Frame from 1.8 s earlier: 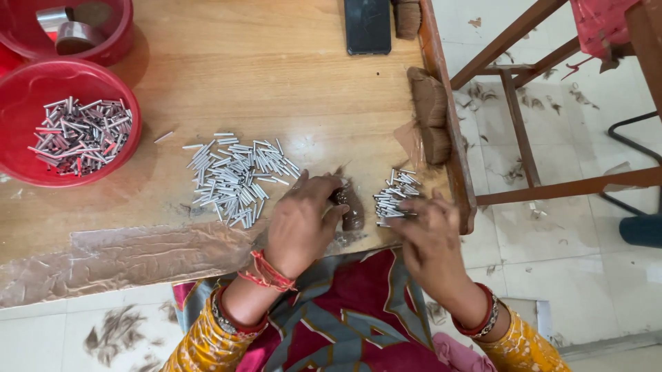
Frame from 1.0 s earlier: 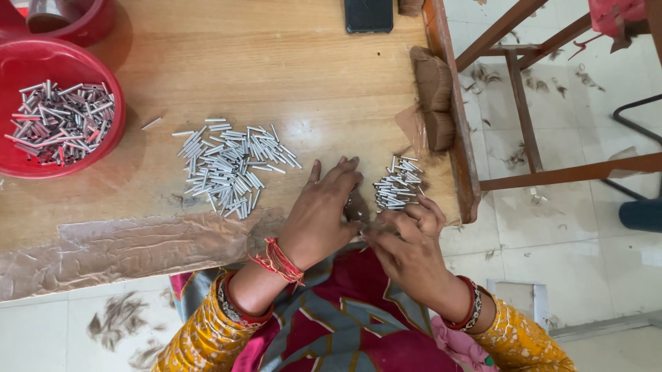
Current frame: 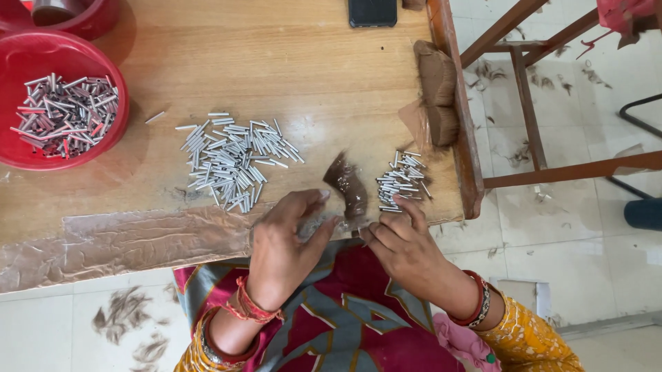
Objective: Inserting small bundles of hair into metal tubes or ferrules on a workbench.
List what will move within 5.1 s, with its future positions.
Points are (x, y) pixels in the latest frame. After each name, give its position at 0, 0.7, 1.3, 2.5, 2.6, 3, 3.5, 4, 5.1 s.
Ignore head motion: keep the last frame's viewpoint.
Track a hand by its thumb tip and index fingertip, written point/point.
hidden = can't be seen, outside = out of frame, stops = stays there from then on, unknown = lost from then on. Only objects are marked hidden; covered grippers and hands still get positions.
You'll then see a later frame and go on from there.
small tuft of brown hair: (357, 235) (365, 245) (374, 247) (373, 257) (373, 257) (373, 261) (362, 243) (368, 247) hidden
small silver metal tube: hidden hidden hidden (369, 255) (369, 256) (370, 261) (359, 246) (369, 254) (390, 211)
left hand: (330, 222)/(318, 194) (357, 254)/(358, 254) (309, 212)/(312, 207) (355, 248)/(352, 240) (354, 251)/(354, 241) (356, 257)/(357, 246) (347, 244)/(344, 238) (353, 251)/(350, 242) (344, 199)/(348, 182)
right hand: (379, 248)/(365, 231) (374, 263)/(372, 249) (387, 257)/(377, 244) (381, 266)/(382, 257) (383, 266)/(383, 256) (379, 267)/(380, 260) (374, 255)/(372, 244) (371, 271)/(374, 234) (392, 236)/(369, 223)

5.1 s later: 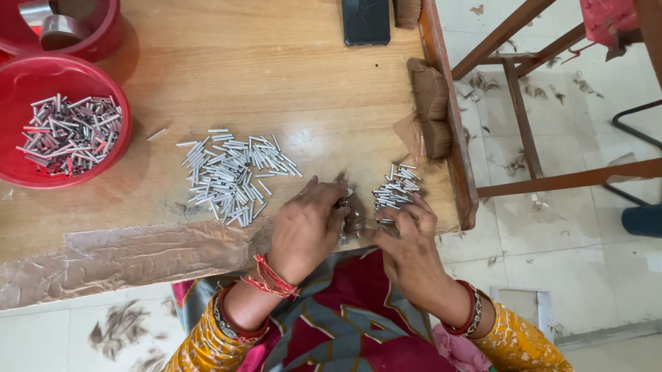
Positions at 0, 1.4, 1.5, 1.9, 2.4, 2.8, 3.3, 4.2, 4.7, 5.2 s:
small tuft of brown hair: hidden (354, 242) (353, 245) (357, 254) (365, 255) (369, 258) (370, 259) (368, 269) (363, 258) (365, 258)
small silver metal tube: hidden hidden hidden hidden hidden hidden (338, 233) (363, 267) stops
left hand: (341, 210)/(345, 193) (340, 223)/(332, 192) (328, 231)/(319, 204) (352, 262)/(347, 253) (361, 268)/(359, 270) (305, 233)/(302, 230) (325, 244)/(322, 226) (355, 263)/(352, 254) stops
right hand: (388, 246)/(365, 233) (375, 256)/(364, 244) (375, 260)/(362, 243) (372, 264)/(369, 258) (376, 278)/(368, 261) (385, 266)/(373, 255) (380, 271)/(374, 259) (373, 276)/(371, 263) (371, 274)/(368, 253) (378, 279)/(375, 258)

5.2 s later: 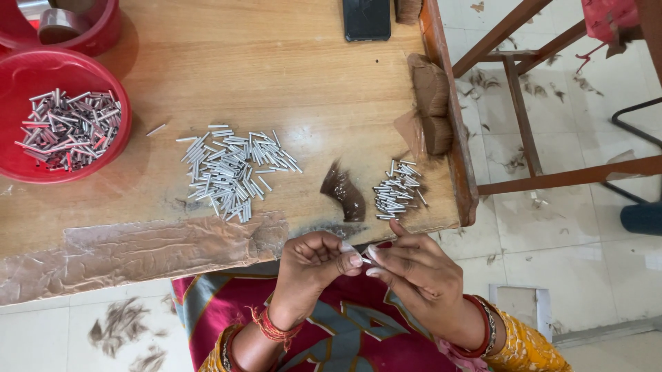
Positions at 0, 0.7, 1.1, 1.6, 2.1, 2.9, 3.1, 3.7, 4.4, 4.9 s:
small silver metal tube: (366, 260) (367, 261) (386, 216) hidden hidden hidden hidden hidden hidden hidden
small tuft of brown hair: hidden hidden hidden hidden hidden (354, 242) (352, 249) (360, 251) (369, 254) (368, 260)
left hand: (352, 257)/(350, 250) (355, 261)/(355, 255) (339, 201)/(334, 180) (350, 210)/(350, 178) (353, 222)/(358, 176) (324, 231)/(313, 208) (334, 246)/(328, 236) (353, 264)/(354, 263) (235, 221)/(230, 217) (348, 263)/(350, 246)
right hand: (378, 274)/(375, 252) (378, 273)/(369, 256) (395, 239)/(372, 229) (386, 241)/(369, 230) (368, 237)/(363, 230) (376, 257)/(362, 237) (369, 260)/(363, 244) (371, 276)/(367, 253) (380, 259)/(373, 246) (383, 271)/(380, 261)

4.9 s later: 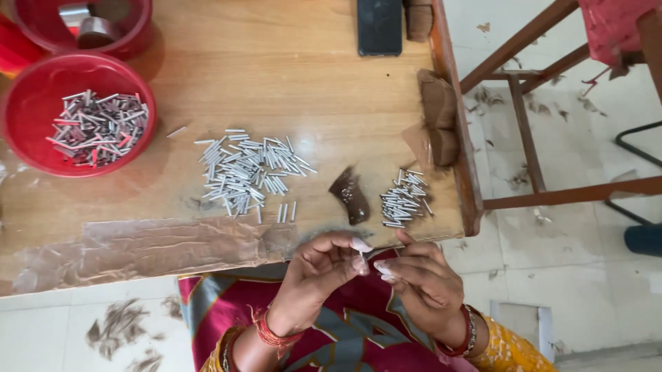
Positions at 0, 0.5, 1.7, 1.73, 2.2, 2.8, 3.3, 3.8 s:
small silver metal tube: (361, 255) (379, 273) (377, 267) (377, 266) (393, 228) hidden hidden hidden
left hand: (357, 264)/(359, 248) (368, 268)/(365, 258) (364, 263)/(361, 254) (363, 263)/(360, 253) (351, 224)/(346, 211) (356, 218)/(358, 195) (359, 226)/(365, 181) (361, 221)/(363, 177)
right hand: (391, 274)/(388, 264) (385, 281)/(387, 272) (382, 278)/(379, 259) (384, 278)/(381, 259) (405, 237)/(401, 224) (394, 243)/(374, 237) (378, 243)/(368, 233) (377, 252)/(373, 245)

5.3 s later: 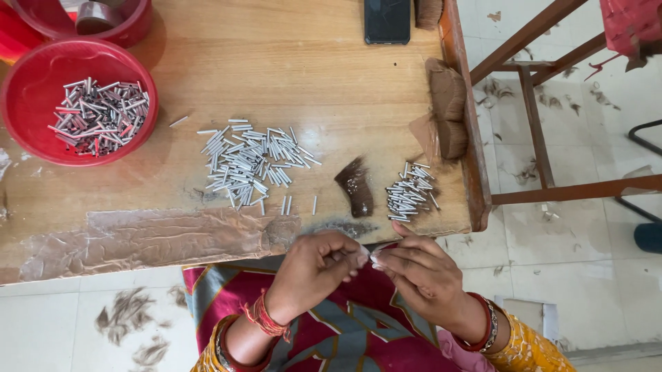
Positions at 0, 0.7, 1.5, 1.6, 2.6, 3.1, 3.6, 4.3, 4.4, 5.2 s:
small tuft of brown hair: (372, 252) (378, 250) (377, 266) (375, 260) (375, 257) hidden hidden hidden hidden hidden
small silver metal tube: (314, 205) (369, 247) (372, 266) (372, 260) (377, 263) (378, 267) (397, 218) hidden hidden hidden
left hand: (355, 259)/(359, 257) (363, 252)/(366, 233) (362, 260)/(360, 249) (360, 253)/(357, 245) (366, 262)/(361, 253) (370, 268)/(362, 263) (353, 198)/(353, 173) (365, 224)/(366, 178) (364, 224)/(366, 178) (353, 216)/(342, 185)
right hand: (389, 268)/(380, 254) (393, 266)/(389, 256) (382, 272)/(381, 258) (383, 267)/(380, 253) (390, 275)/(386, 258) (390, 279)/(383, 261) (417, 233)/(397, 216) (379, 242)/(375, 233) (381, 240)/(376, 234) (378, 248)/(372, 235)

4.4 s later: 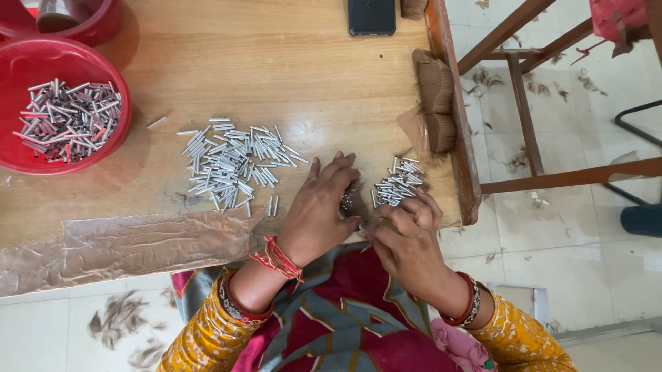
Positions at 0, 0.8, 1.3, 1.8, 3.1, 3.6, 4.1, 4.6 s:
small tuft of brown hair: hidden (357, 233) (355, 247) (365, 253) (371, 261) (373, 267) (365, 251) (365, 252)
small silver metal tube: (270, 206) (270, 206) (270, 206) (270, 206) (365, 258) (370, 268) (363, 253) (365, 258)
left hand: (355, 221)/(356, 175) (344, 214)/(331, 183) (349, 255)/(341, 242) (361, 262)/(360, 264) (354, 257)/(353, 244) (357, 261)/(356, 254) (350, 247)/(346, 242) (350, 253)/(347, 245)
right hand: (374, 237)/(368, 232) (371, 245)/(364, 232) (371, 263)/(367, 244) (375, 276)/(372, 253) (384, 271)/(381, 262) (377, 274)/(377, 264) (375, 260)/(372, 249) (371, 274)/(371, 241)

